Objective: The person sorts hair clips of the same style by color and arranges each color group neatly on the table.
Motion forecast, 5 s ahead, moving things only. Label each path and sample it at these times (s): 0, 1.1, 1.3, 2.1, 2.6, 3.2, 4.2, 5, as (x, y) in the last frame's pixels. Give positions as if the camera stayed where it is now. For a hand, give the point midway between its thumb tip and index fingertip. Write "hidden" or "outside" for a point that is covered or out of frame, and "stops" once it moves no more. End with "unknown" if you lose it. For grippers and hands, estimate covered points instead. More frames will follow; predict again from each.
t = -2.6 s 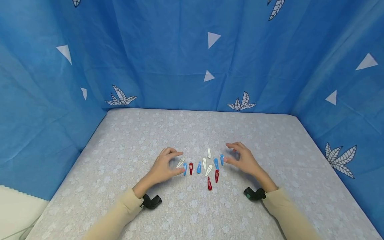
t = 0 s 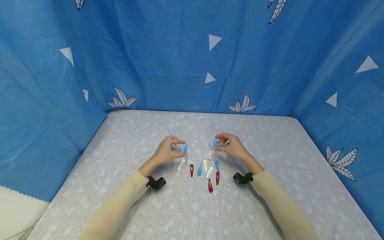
blue hair clip: (185, 148) (189, 136) stops
blue hair clip: (215, 142) (195, 136) stops
left hand: (185, 150) (188, 137) stops
right hand: (215, 144) (194, 138) (194, 138) (193, 139) (196, 138) (211, 154) (217, 168) (216, 168)

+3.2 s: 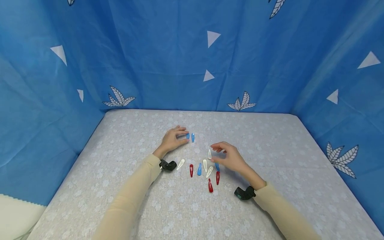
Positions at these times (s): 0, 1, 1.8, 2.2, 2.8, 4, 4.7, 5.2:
blue hair clip: (217, 166) (217, 166) (217, 165) (217, 164) (213, 146) (197, 136) stops
right hand: (211, 154) (217, 168) (217, 168) (217, 166) (213, 148) (196, 136) stops

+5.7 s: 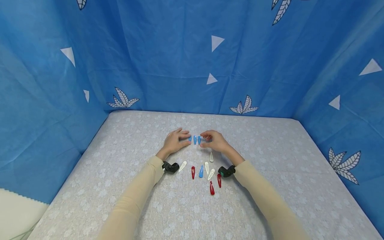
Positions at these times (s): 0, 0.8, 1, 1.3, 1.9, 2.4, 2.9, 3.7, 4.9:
blue hair clip: (201, 172) (201, 172) (201, 172) (201, 172) (201, 172) (201, 172) (201, 170) (209, 143) (204, 140)
right hand: (200, 141) (203, 161) (202, 168) (202, 171) (200, 174) (200, 174) (201, 171) (209, 144) (203, 140)

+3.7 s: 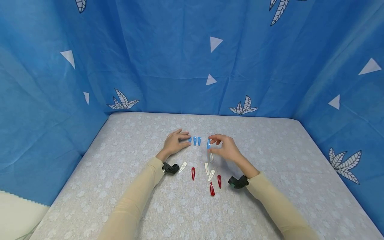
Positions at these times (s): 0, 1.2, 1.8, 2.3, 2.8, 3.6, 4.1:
right hand: (208, 145) (203, 141) (202, 142) (202, 141) (205, 144) (214, 154) (213, 157)

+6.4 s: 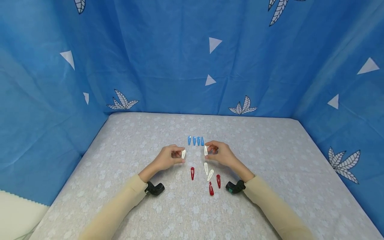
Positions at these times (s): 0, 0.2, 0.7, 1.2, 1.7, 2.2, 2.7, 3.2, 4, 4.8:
white hair clip: (206, 151) (199, 150) (194, 151) stops
right hand: (205, 152) (198, 151) (193, 152) (192, 153) (192, 153) (193, 153) (195, 154) (206, 161) (206, 170) (205, 172)

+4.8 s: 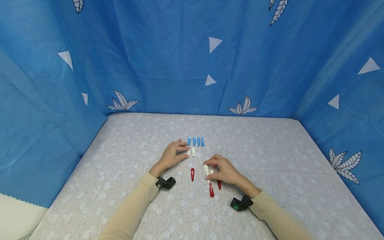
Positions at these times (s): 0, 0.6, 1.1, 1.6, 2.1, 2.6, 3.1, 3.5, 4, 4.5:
white hair clip: (206, 169) (206, 169) (206, 157) (200, 150) (199, 151) stops
right hand: (204, 173) (205, 171) (204, 159) (199, 152) (198, 153) (197, 153) (197, 154) (198, 153) (210, 162) (215, 176)

